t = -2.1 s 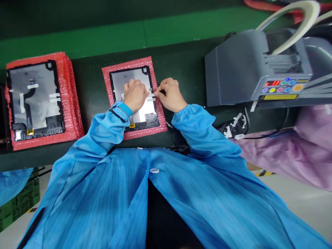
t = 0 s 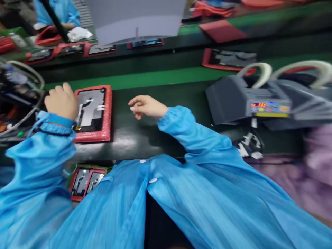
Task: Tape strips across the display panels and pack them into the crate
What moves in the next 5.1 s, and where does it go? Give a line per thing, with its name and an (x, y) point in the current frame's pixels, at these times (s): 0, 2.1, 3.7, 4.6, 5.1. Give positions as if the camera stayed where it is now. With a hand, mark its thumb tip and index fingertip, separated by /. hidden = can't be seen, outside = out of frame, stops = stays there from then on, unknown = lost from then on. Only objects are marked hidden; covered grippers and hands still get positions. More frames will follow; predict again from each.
display panel on red bubble wrap: (231, 59) (209, 56) (154, 121) stops
white tape strip: (254, 122) (243, 117) hidden (151, 110) (151, 111)
left hand: (85, 95)/(80, 88) (189, 56)/(190, 54) (140, 141)/(132, 152) (151, 119)/(151, 112) (155, 122)/(153, 112)
right hand: (127, 109)/(132, 106) (235, 126)/(239, 122) unknown

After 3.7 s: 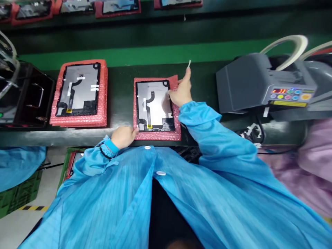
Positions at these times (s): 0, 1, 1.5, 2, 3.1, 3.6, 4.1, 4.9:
white tape strip: (266, 112) (266, 112) (266, 112) (273, 108) (209, 103) (182, 102) (172, 107) (169, 107)
white tape strip: hidden hidden hidden hidden (235, 89) (199, 89) (183, 94) (183, 95)
left hand: (138, 129)/(130, 140) (151, 104)/(152, 97) (156, 107)/(154, 96) (158, 103)/(158, 94) (202, 102)/(194, 100) (179, 99)/(174, 104) (168, 105)/(164, 107) (168, 99)/(164, 99)

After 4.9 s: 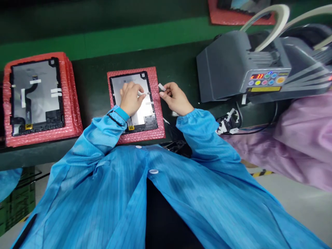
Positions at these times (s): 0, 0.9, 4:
display panel on red bubble wrap: (242, 7) (242, 7) outside
white tape strip: (162, 87) (149, 98) (54, 89)
left hand: (147, 94)/(142, 94) (146, 96)/(143, 100) (127, 108)/(130, 107)
right hand: (154, 94)/(162, 92) (149, 96)/(152, 98) outside

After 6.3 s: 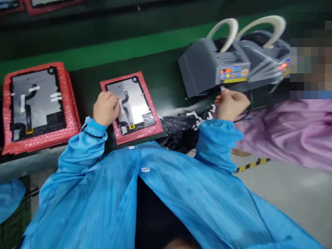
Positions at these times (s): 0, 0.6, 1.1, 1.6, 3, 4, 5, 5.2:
white tape strip: (223, 88) (126, 95) (125, 95) hidden (125, 93) stops
white tape strip: hidden (216, 91) (216, 91) hidden (193, 91) (146, 102) stops
white tape strip: hidden hidden hidden hidden (220, 80) (155, 88) (152, 88) (149, 96)
left hand: (119, 101)/(120, 102) (129, 109)/(130, 102) (129, 108)/(129, 97) (129, 106)/(129, 96) (164, 99)/(160, 98) (143, 101)/(141, 105) (143, 101)/(139, 102) (143, 93)/(138, 95)
right hand: (224, 92)/(223, 95) (129, 95)/(130, 97) (127, 95)/(129, 98) (206, 89)/(200, 102) (194, 93)/(218, 87) (144, 101)/(153, 90) (147, 99)/(154, 92) (149, 92)/(152, 98)

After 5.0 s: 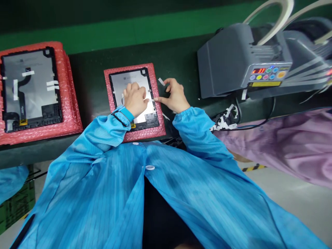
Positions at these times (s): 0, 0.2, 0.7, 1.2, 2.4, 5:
stack of panels in red bubble wrap: (36, 95) (36, 95) (36, 95) (36, 95) (36, 95) (49, 48)
white tape strip: (161, 82) (157, 92) (152, 94) (150, 96) hidden hidden
left hand: (149, 97)/(144, 98) (150, 88)/(144, 89) (147, 93)/(144, 96) (149, 93)/(145, 97) (103, 109)/(105, 108) (65, 60)/(67, 54)
right hand: (154, 95)/(162, 87) (158, 88)/(160, 94) (152, 93)/(156, 95) (151, 94)/(153, 97) unknown

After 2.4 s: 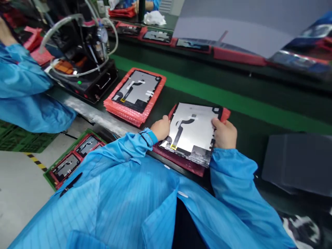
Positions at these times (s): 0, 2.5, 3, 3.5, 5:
display panel on red bubble wrap: (192, 133) hidden (162, 60) (162, 60) hidden
stack of panels in red bubble wrap: (135, 98) (158, 72) (161, 68) (161, 68) hidden
display panel on red bubble wrap: hidden (97, 160) (97, 160) (97, 160) (90, 151)
left hand: (167, 121)/(165, 122) (172, 83)/(172, 80) (155, 132)/(154, 131) (157, 131)/(152, 129) (90, 161)/(87, 162)

